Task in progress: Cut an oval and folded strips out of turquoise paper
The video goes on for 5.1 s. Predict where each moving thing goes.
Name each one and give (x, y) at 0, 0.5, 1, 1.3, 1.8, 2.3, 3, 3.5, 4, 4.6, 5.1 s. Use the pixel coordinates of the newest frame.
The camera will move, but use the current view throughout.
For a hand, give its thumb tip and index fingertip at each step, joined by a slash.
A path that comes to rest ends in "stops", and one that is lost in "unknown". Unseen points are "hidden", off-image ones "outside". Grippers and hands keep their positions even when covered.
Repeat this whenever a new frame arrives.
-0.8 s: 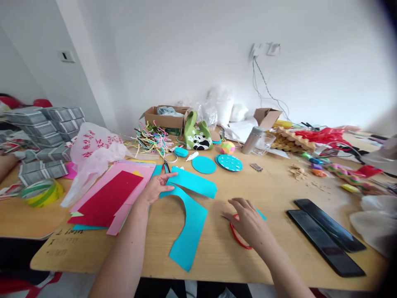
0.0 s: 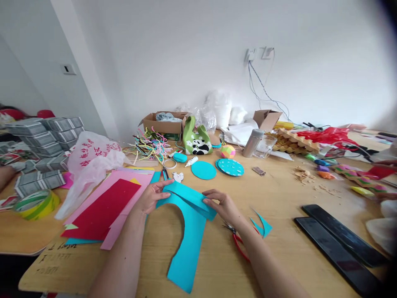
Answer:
turquoise paper with curved cutout: (193, 226) (193, 225) (179, 219) (178, 217) (189, 222) (197, 238) (204, 265) (207, 274) (209, 270) stops
creased rectangular turquoise paper strip: (190, 200) (202, 189) (206, 192) stops
left hand: (171, 195)/(173, 181) (171, 194)/(173, 178) (165, 188)/(164, 174) (167, 191)/(168, 176) (172, 187)/(171, 175) (187, 262)/(191, 244) outside/(173, 285) outside/(172, 288) (162, 291)/(167, 287) (165, 279)/(162, 285) (162, 278)/(161, 287)
right hand: (204, 200)/(202, 203) (217, 190)/(216, 187) (194, 217)/(190, 212) (188, 228)/(184, 205) (191, 217)/(195, 223) (199, 227)/(196, 209) outside/(207, 276) outside (227, 294)/(221, 295) (224, 279)/(227, 287) (223, 279)/(227, 285)

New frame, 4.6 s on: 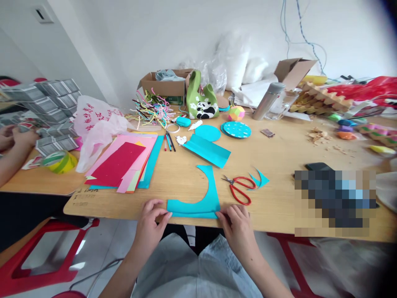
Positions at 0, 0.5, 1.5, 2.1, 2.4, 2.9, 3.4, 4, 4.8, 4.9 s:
left hand: (169, 211)/(168, 215) (168, 211)/(167, 216) (168, 211)/(166, 218) (168, 210)/(166, 217) (168, 210)/(165, 217) (167, 210)/(164, 210) (171, 227)/(180, 218) (190, 242)/(202, 216) (185, 238)/(186, 216) (185, 235)/(185, 215)
right hand: (218, 213)/(220, 218) (217, 212)/(220, 216) (216, 215)/(221, 218) (217, 215)/(221, 219) (216, 214)/(221, 219) (215, 214)/(222, 219) (216, 214)/(222, 220) (229, 215)/(225, 217) (208, 237)/(206, 218) (208, 234)/(206, 218)

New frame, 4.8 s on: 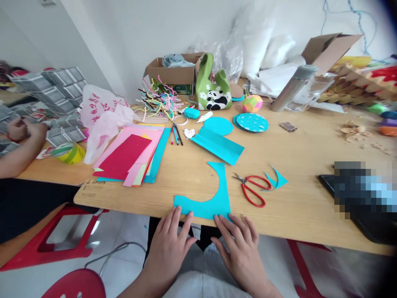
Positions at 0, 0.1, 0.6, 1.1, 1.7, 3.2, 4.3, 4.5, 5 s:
turquoise paper with curved cutout: (217, 204) (218, 205) (221, 216) (210, 195) (209, 198) (211, 201) stops
left hand: (191, 236)/(192, 214) (191, 233)/(192, 213) (186, 223)/(192, 221) (187, 192)/(184, 195) (174, 211)/(182, 204) (174, 205)/(176, 199) (173, 202)/(175, 196) (177, 208)/(180, 213) (191, 227)/(194, 208)
right hand: (215, 237)/(214, 219) (216, 235)/(214, 219) (231, 231)/(220, 230) (222, 194)/(223, 197) (222, 217)/(211, 209) (217, 209)/(221, 210) (221, 208)/(228, 215) stops

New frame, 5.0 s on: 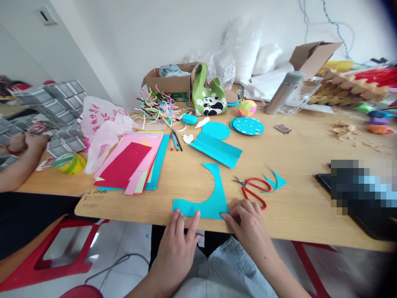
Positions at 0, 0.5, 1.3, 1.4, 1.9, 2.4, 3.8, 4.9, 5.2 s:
turquoise paper with curved cutout: (215, 205) (214, 206) (214, 206) (215, 204) (210, 204) (210, 201) (186, 203) stops
left hand: (194, 234)/(197, 214) (200, 239)/(205, 217) (177, 232)/(182, 216) (180, 230)/(184, 217) (178, 230)/(183, 219) (171, 232)/(180, 222) (183, 217)/(193, 211) (177, 206)/(174, 213) (177, 205)/(172, 212)
right hand: (223, 212)/(232, 220) (225, 215)/(222, 204) (217, 247)/(212, 223) (205, 253)/(204, 221) (230, 239)/(220, 222) (182, 226)/(180, 222) (230, 222)/(217, 210) (229, 204)/(234, 213) (234, 202)/(232, 203)

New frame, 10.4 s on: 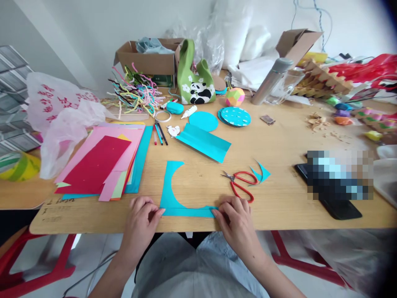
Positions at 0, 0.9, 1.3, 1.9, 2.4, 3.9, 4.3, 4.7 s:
left hand: (162, 208)/(158, 214) (162, 207)/(157, 214) (163, 207)/(157, 216) (164, 205)/(157, 215) (163, 205)/(157, 215) (189, 241)/(199, 212) (182, 233)/(185, 211) (172, 236)/(175, 219)
right hand: (216, 210)/(219, 216) (217, 213)/(216, 217) (217, 211)/(221, 220) (216, 211)/(220, 220) (215, 212)/(218, 219) (220, 220)/(211, 210) (215, 240)/(210, 220) (220, 233)/(213, 224)

